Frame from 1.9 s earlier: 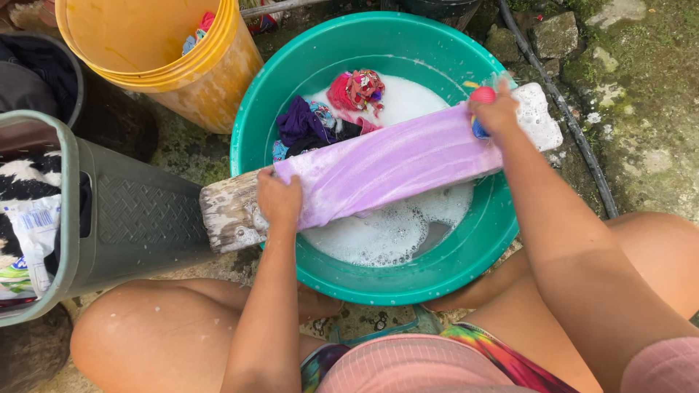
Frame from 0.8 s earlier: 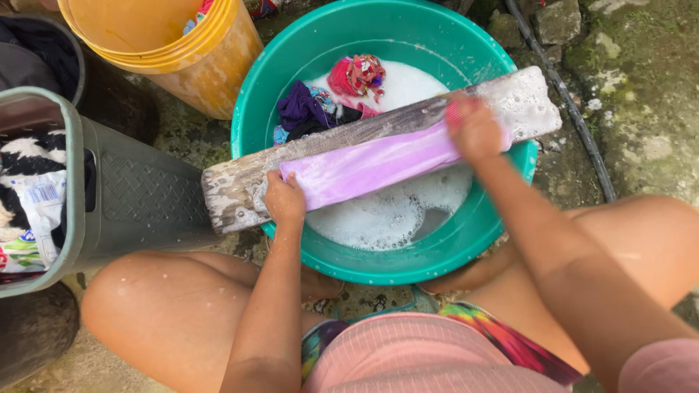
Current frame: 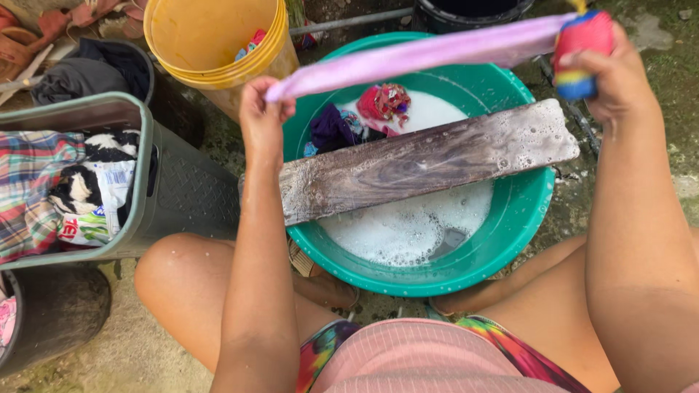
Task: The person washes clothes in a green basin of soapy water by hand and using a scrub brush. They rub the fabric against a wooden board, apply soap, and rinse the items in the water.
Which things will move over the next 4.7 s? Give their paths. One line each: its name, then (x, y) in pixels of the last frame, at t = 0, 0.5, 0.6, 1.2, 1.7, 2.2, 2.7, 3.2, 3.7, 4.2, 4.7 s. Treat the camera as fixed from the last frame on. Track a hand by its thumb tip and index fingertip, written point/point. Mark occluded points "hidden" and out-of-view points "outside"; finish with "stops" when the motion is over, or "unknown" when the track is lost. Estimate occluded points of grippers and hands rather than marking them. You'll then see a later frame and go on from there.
lilac cloth: (421, 55) (413, 151) (409, 151) (416, 157) (407, 159) (403, 153) (409, 155) (416, 154) (409, 160) (406, 153) (412, 164)
red, yellow and blue scrub brush: (581, 55) (347, 139) (320, 155) (313, 121) (364, 123) (508, 123) (353, 120) (309, 92) (379, 82) (505, 134) (340, 136)
left hand: (279, 92)/(277, 87) (316, 202)/(317, 202) (315, 203)/(315, 204) (313, 203)/(314, 205) (313, 186)/(303, 191) (314, 159)/(306, 162) (320, 185)/(302, 184) (321, 186)/(311, 187) (315, 192)/(306, 188) (317, 160)/(321, 163) (318, 180)/(305, 187)
right hand: (567, 62)/(578, 29) (347, 167)/(346, 160) (341, 195)/(334, 186) (359, 160)/(358, 165) (364, 169)/(365, 174) (508, 142)/(510, 145) (362, 179)/(358, 158) (364, 159)/(366, 150) (412, 126)/(413, 136) (503, 157)/(508, 158) (337, 200)/(323, 188)

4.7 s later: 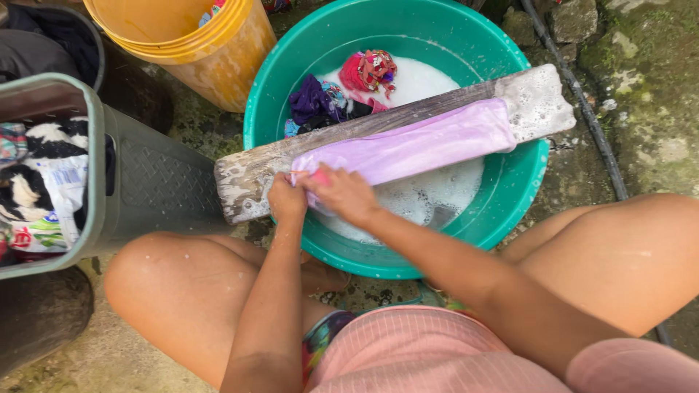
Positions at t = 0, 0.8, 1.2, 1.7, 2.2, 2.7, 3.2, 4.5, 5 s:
lilac cloth: (404, 151) (409, 155) (397, 154) (372, 154) (392, 187) (391, 185) (363, 191) (394, 218) (403, 214)
red, yellow and blue scrub brush: (321, 178) (478, 95) (452, 96) (433, 94) stops
left hand: (305, 174)/(292, 182) (311, 174)/(299, 184) (302, 170)/(289, 179) (341, 162)/(336, 164) (368, 146)/(385, 152) (389, 163)/(404, 177) (389, 185)/(400, 186) (363, 221)/(358, 221) (395, 227)/(390, 219)
right hand: (327, 196)/(311, 184) (469, 80)/(481, 90) (439, 103)/(450, 78) (396, 151)/(399, 152) (403, 205)/(413, 179) (390, 170)/(392, 184) (370, 186)/(375, 196) (419, 197)/(434, 196) (401, 209)/(398, 208)

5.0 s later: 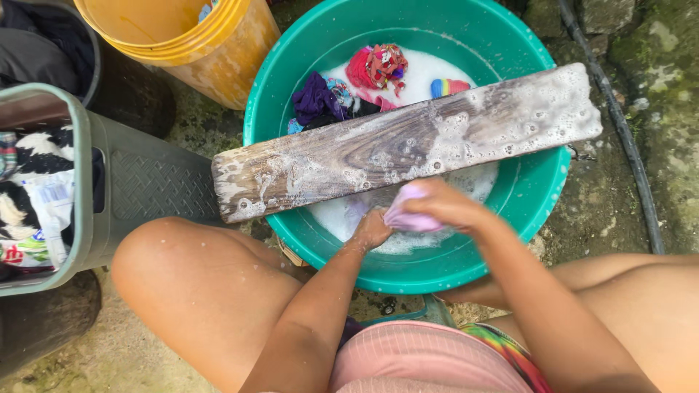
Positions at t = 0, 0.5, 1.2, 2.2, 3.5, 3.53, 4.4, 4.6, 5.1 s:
lilac cloth: (411, 211) (430, 192) (413, 189) (177, 16) (177, 16) (177, 16) hidden hidden hidden
pink striped garment: hidden hidden hidden hidden (375, 196) (382, 206) (419, 178) (432, 186) (441, 169)
wooden board: (406, 144) (406, 144) (406, 144) (409, 125) (404, 107) stops
dark floral garment: hidden hidden hidden hidden (333, 172) (336, 175) (333, 224) stops
left hand: (401, 223)/(397, 215) (436, 195)/(430, 180) (398, 163)/(410, 169) (326, 158)/(341, 154) (359, 201)/(351, 175) (364, 207)/(356, 181) (399, 151)/(419, 166) (403, 152)/(413, 155) (293, 153)/(301, 160)
right hand: (409, 208)/(405, 206) (447, 166)/(428, 173) (436, 152)/(424, 175) (416, 147)/(408, 169) (395, 212)/(384, 205) (399, 220)/(391, 213) (432, 176)/(430, 174) (458, 170)/(457, 162) (582, 136)/(571, 131)

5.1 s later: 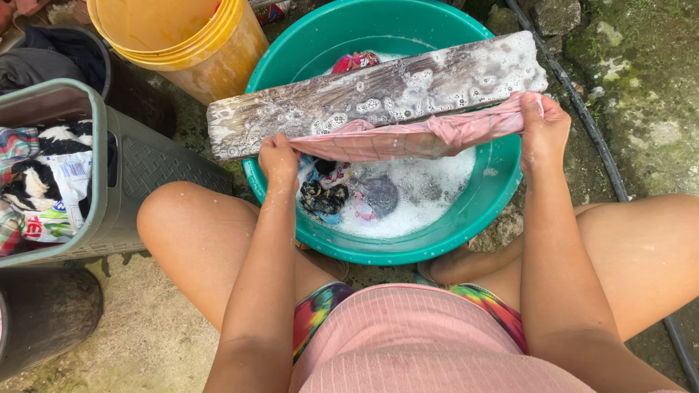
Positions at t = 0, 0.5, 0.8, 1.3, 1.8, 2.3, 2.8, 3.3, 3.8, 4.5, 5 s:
pink striped garment: (410, 138) (409, 163) (394, 157) (400, 181) (383, 136) (374, 177) (378, 178) (371, 139) (390, 181) (379, 154) (394, 132)
left hand: (281, 134)/(289, 142) (414, 146)/(413, 145) (364, 122)/(390, 137) (403, 154)/(396, 169) (355, 119)/(371, 117) (381, 146)/(388, 149) (384, 149)/(394, 155) (404, 157)/(406, 153) (379, 145)/(398, 153) (366, 120)/(393, 141) (308, 107)/(302, 107)
right hand: (520, 95)/(512, 94) (398, 134)/(402, 128) (429, 144)/(424, 139) (405, 115)/(404, 146) (405, 140)/(399, 129) (400, 120)/(401, 129) (387, 131)/(387, 150) (393, 115)/(383, 112) (381, 122)/(382, 135) (384, 174)/(374, 180) (507, 85)/(518, 89)

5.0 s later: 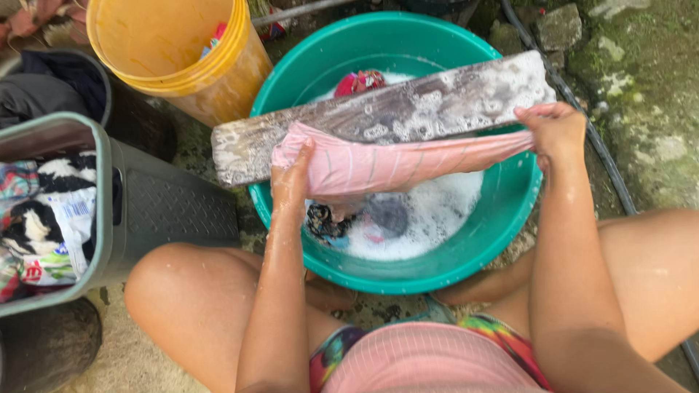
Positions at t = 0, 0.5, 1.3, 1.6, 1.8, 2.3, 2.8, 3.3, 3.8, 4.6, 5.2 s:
red, yellow and blue scrub brush: hidden hidden (430, 109) (388, 103) (336, 106) (395, 135) (318, 185) (335, 191) (464, 177) (321, 164) (439, 114)
pink striped garment: (399, 162) (386, 137) (392, 164) (387, 162) (377, 167) (381, 176) (390, 167) (387, 168) (372, 169) (407, 155) (396, 165)
wooden board: (382, 118) (388, 113) (378, 156) stops
left hand: (309, 141)/(303, 137) (329, 146)/(321, 156) (321, 160)/(322, 164) (321, 161)/(324, 164) (324, 159)/(318, 161) (309, 180)/(316, 180) (299, 189)/(311, 181) (292, 186)/(303, 179) (279, 145)/(335, 137) (316, 175)/(331, 172) (316, 180)/(330, 176)
right hand: (516, 110)/(527, 114) (375, 100)/(386, 89) (435, 124)/(435, 92) (391, 117)/(390, 116) (342, 128)/(332, 97) (398, 143)/(401, 130) (337, 196)/(333, 171) (350, 210)/(346, 195) (460, 175)/(455, 162) (357, 156)/(350, 142) (424, 124)/(420, 130)

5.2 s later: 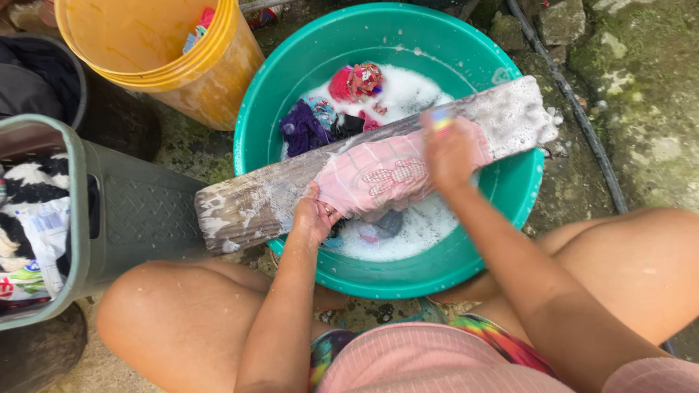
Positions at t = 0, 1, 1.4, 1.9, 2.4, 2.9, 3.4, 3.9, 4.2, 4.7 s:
red, yellow and blue scrub brush: (440, 122) (548, 147) (384, 128) (378, 153) (343, 190) (475, 163) (328, 182) (336, 156) (333, 186) (469, 139)
pink striped garment: (395, 170) (406, 184) (392, 164) (402, 159) (401, 159) (410, 158) (401, 148) (412, 153) (411, 154) (395, 158)
left hand: (316, 185)/(329, 181) (332, 195)/(352, 186) (325, 172)/(326, 166) (317, 176)/(318, 183) (313, 180)/(314, 187) (335, 165)/(372, 160) (326, 188)/(326, 176) (333, 192)/(338, 182) stops
right hand: (425, 133)/(420, 138) (534, 155)/(535, 144) (384, 145)/(400, 109) (369, 164)/(368, 147) (352, 187)/(365, 173) (463, 167)/(487, 153) (365, 183)/(363, 173) (332, 173)/(320, 149) (328, 198)/(313, 178) (451, 153)/(470, 144)

